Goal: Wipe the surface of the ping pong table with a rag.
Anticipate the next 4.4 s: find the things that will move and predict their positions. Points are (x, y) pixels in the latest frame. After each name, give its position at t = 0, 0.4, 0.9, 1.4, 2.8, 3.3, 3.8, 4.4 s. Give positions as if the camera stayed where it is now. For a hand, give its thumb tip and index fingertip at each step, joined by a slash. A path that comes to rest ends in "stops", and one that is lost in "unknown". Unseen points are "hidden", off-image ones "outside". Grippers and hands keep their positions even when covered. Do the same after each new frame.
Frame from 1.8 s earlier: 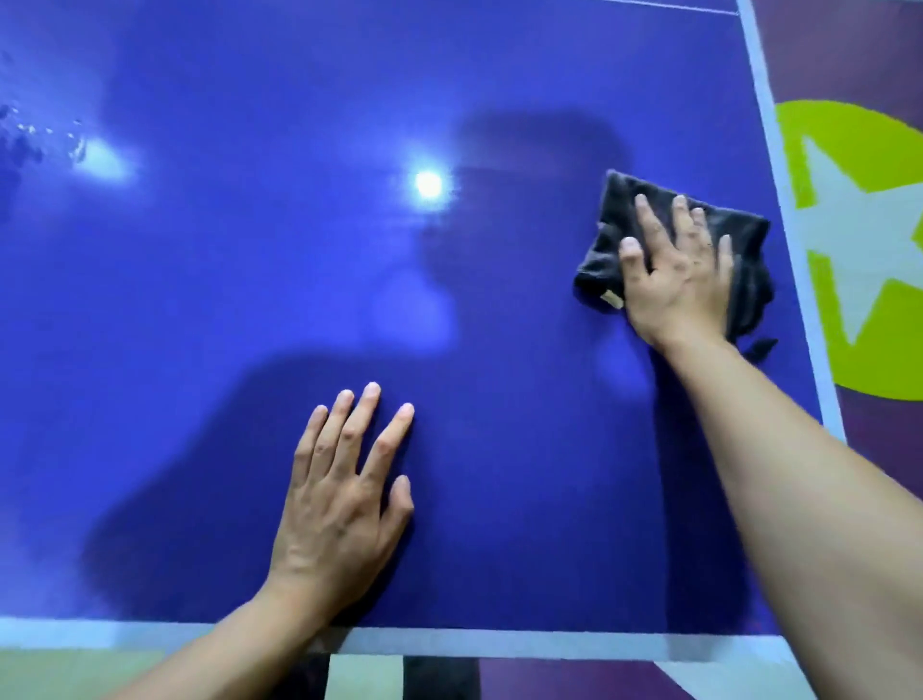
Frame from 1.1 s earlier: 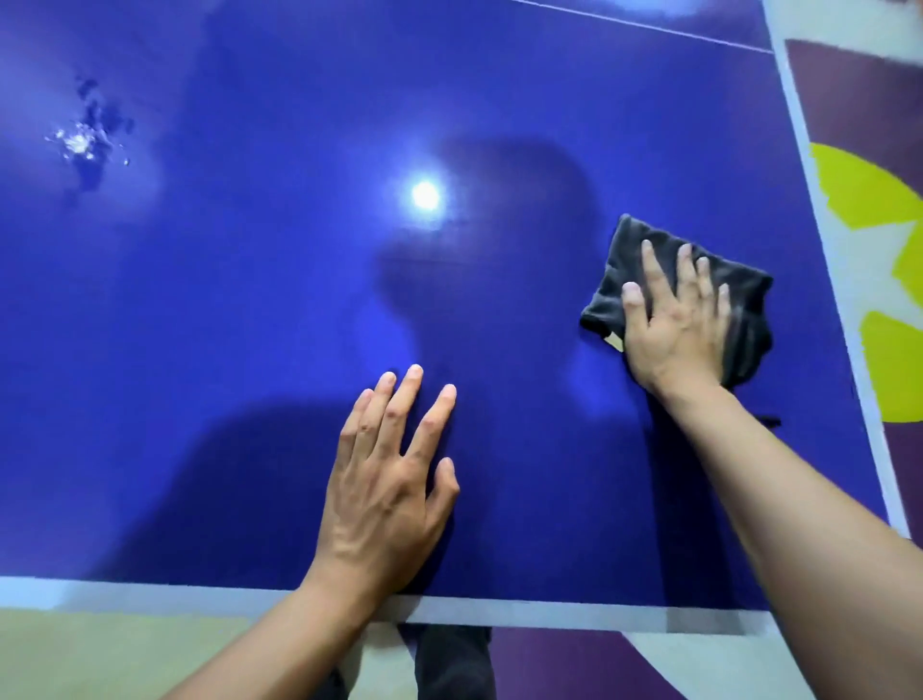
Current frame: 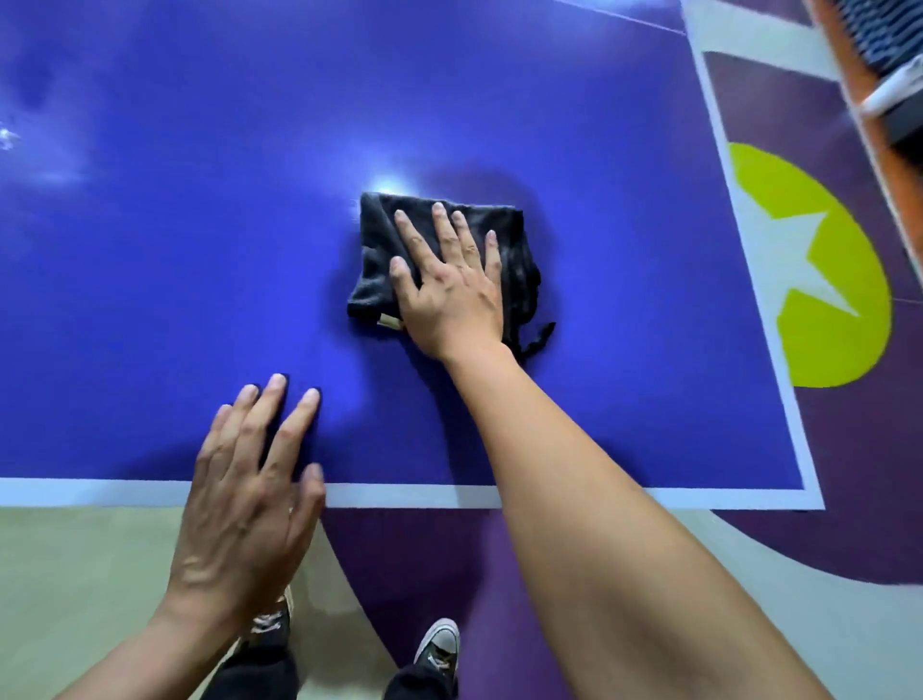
dark gray rag: (444, 270) (747, 354) (675, 362) (112, 398) (710, 318) (400, 328) (12, 427) (56, 243)
left hand: (308, 464)/(301, 397) (332, 452)/(318, 389) (292, 465)/(286, 398) outside (505, 421)/(490, 368) (218, 469)/(187, 402) outside outside
right hand: (398, 262)/(403, 214) (724, 340)/(737, 304) (634, 343)/(652, 302) (30, 416)/(34, 343) (677, 295)/(701, 265) (343, 326)/(348, 265) outside outside/(10, 176)

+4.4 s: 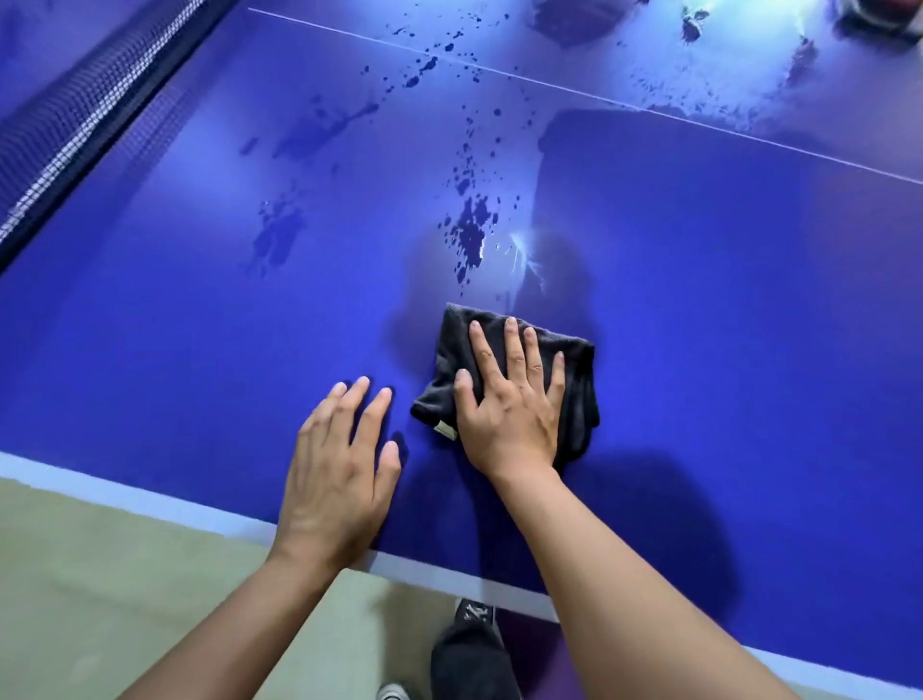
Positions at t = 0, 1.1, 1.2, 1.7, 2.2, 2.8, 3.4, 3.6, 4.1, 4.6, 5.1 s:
dark gray rag: (509, 381) (570, 100) (561, 110) (491, 206) (409, 428) (379, 426) (456, 151) (480, 102) (473, 88) (351, 219) (222, 419)
left hand: (388, 441)/(378, 399) (417, 229)/(412, 193) (415, 232)/(410, 196) (415, 215)/(408, 192) (243, 462)/(258, 413) (214, 484)/(231, 448) (279, 158)/(277, 135) (280, 156)/(282, 131) (280, 156)/(283, 129) (230, 196)/(247, 172) (91, 377)/(116, 341)
right hand: (467, 373)/(482, 324) (538, 94)/(545, 74) (528, 103)/(534, 81) (454, 196)/(460, 165) (362, 418)/(377, 365) (332, 411)/(351, 362) (425, 141)/(435, 112) (450, 92)/(462, 71) (442, 77)/(455, 58) (313, 210)/(325, 175) (170, 411)/(192, 358)

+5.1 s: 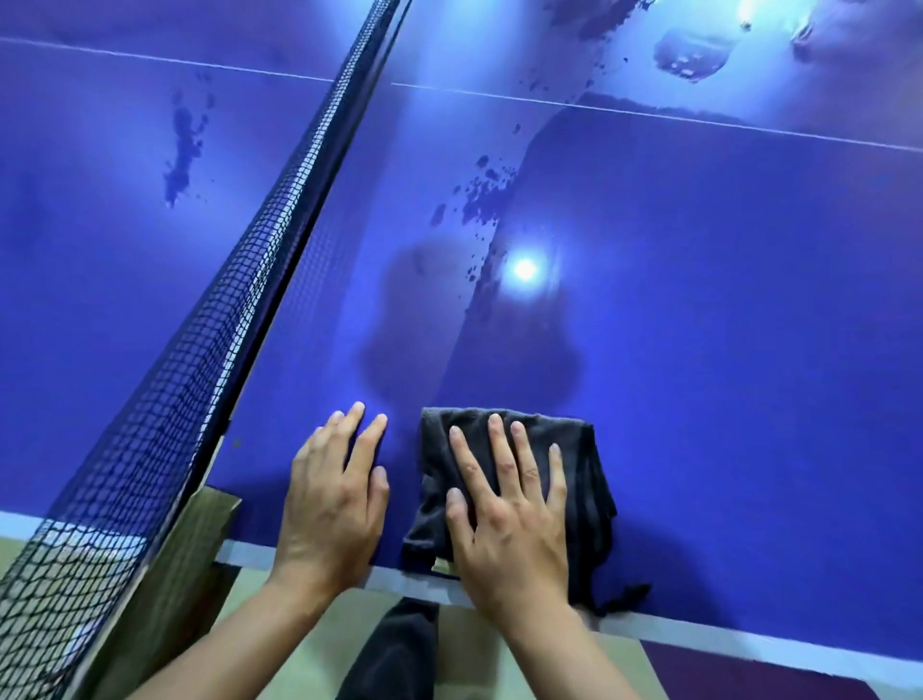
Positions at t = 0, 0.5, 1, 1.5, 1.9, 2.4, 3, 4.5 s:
dark gray rag: (511, 498) (504, 324) (516, 146) (511, 112) (456, 185) (396, 403) (316, 412) (413, 115)
left hand: (377, 467)/(376, 425) (396, 317)/(389, 294) (397, 184)/(394, 162) (395, 185)/(394, 161) (377, 216)/(377, 197) (289, 433)/(307, 398) (158, 337)/(181, 315) (378, 182)/(390, 174)
right hand: (455, 494)/(461, 436) (461, 316)/(468, 275) (485, 139)/(493, 115) (481, 105)/(488, 85) (421, 182)/(424, 155) (345, 402)/(352, 353) (270, 401)/(279, 353) (381, 105)/(379, 88)

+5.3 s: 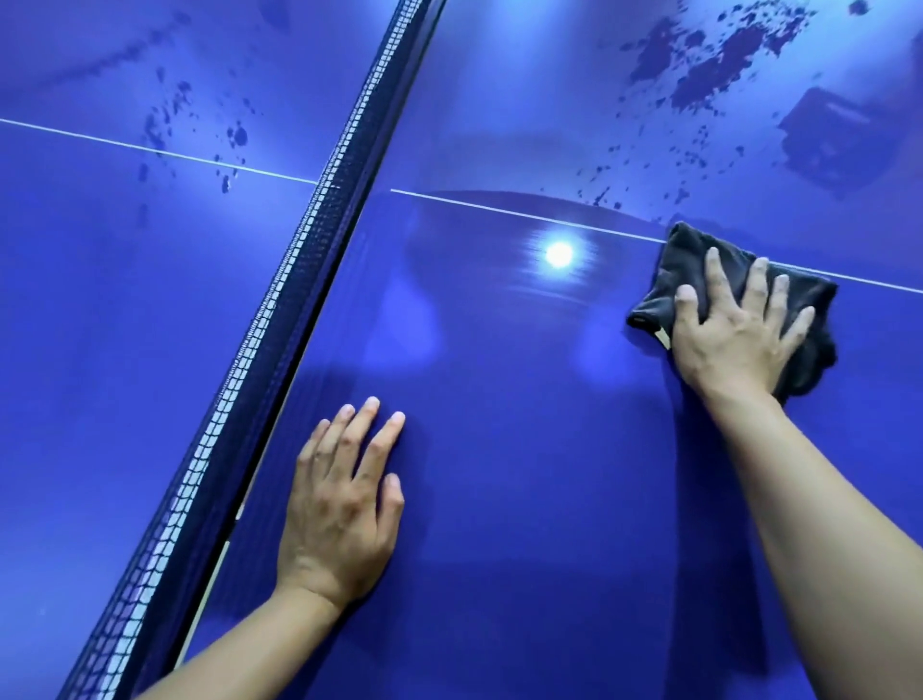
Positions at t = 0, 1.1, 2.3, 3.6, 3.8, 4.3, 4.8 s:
dark gray rag: (737, 310) (820, 387) (672, 355) (460, 375) (343, 401) (627, 442) outside
left hand: (387, 474)/(391, 418) (388, 473)/(388, 421) (656, 621)/(646, 542) (361, 654)/(358, 573) (358, 657)/(354, 576) outside/(533, 624) outside/(759, 684)
right hand: (685, 292)/(717, 259) (774, 363)/(799, 324) (636, 357)/(630, 309) (410, 377)/(421, 320) (290, 421)/(289, 364) (587, 441)/(587, 383) outside

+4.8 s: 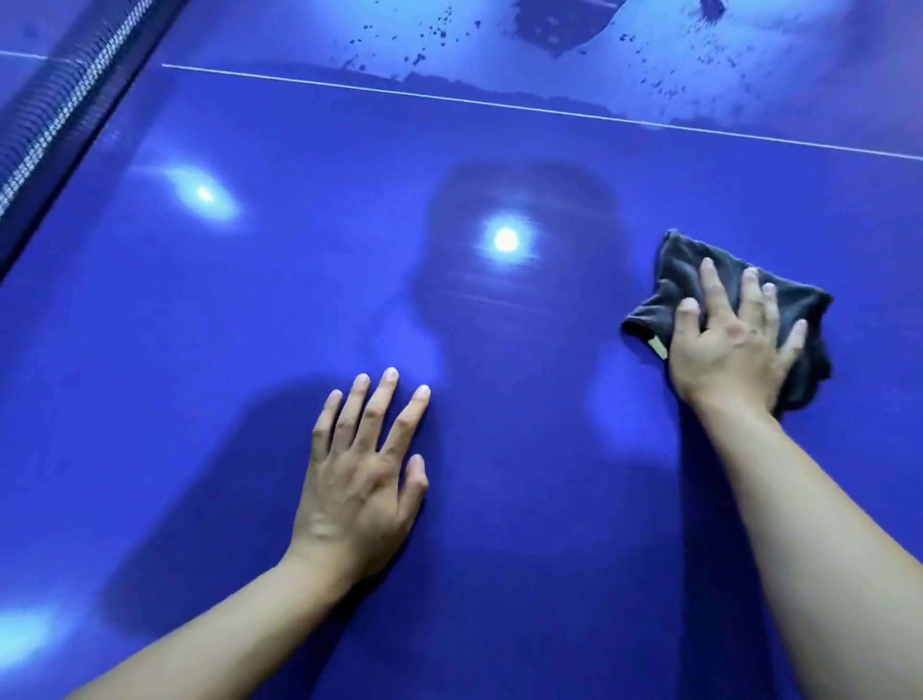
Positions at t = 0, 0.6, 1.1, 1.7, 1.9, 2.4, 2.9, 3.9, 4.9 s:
dark gray rag: (733, 320) (449, 309) (52, 340) (439, 383) (631, 446) (612, 516) (154, 461) (446, 582) outside
left hand: (409, 458)/(413, 393) (191, 502)/(197, 429) (46, 559)/(58, 495) (263, 639)/(274, 554) (331, 655)/(336, 567) (248, 688)/(244, 599) outside outside outside
right hand: (690, 304)/(712, 269) (402, 306)/(428, 256) outside (396, 382)/(406, 326) (585, 440)/(604, 383) (552, 503)/(581, 437) (90, 470)/(121, 399) (389, 578)/(416, 501) outside

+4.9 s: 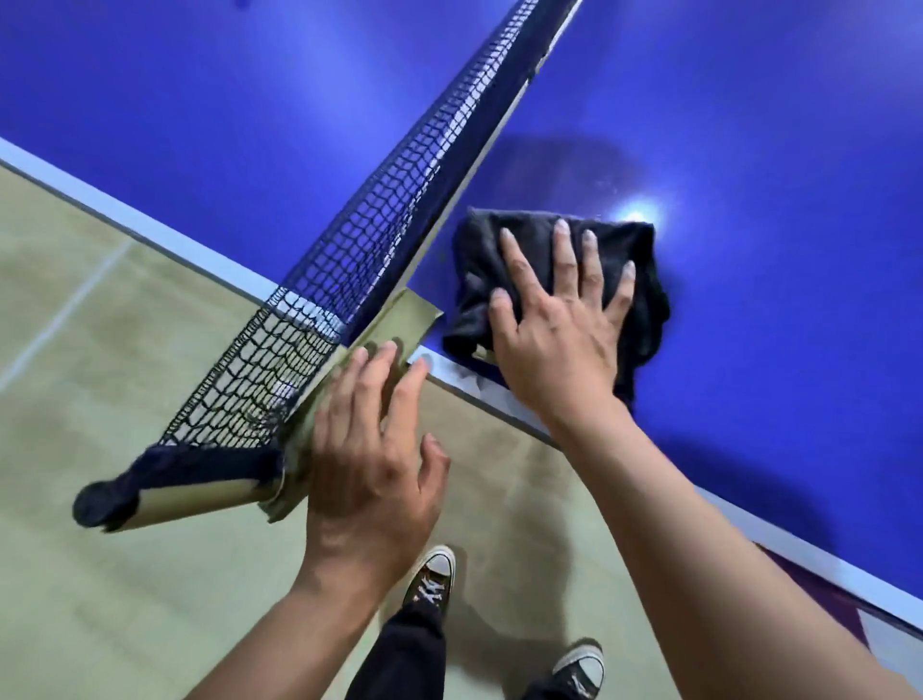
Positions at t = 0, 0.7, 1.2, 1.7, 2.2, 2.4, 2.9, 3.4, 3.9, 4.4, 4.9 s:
dark gray rag: (557, 299) (624, 408) outside outside outside outside outside outside outside outside outside
left hand: (418, 432)/(408, 358) (530, 459)/(537, 385) outside/(905, 548) outside outside outside outside outside outside/(888, 450) outside/(853, 573) outside/(842, 533)
right hand: (504, 292)/(514, 234) (581, 399)/(597, 339) outside outside outside outside outside outside outside outside outside

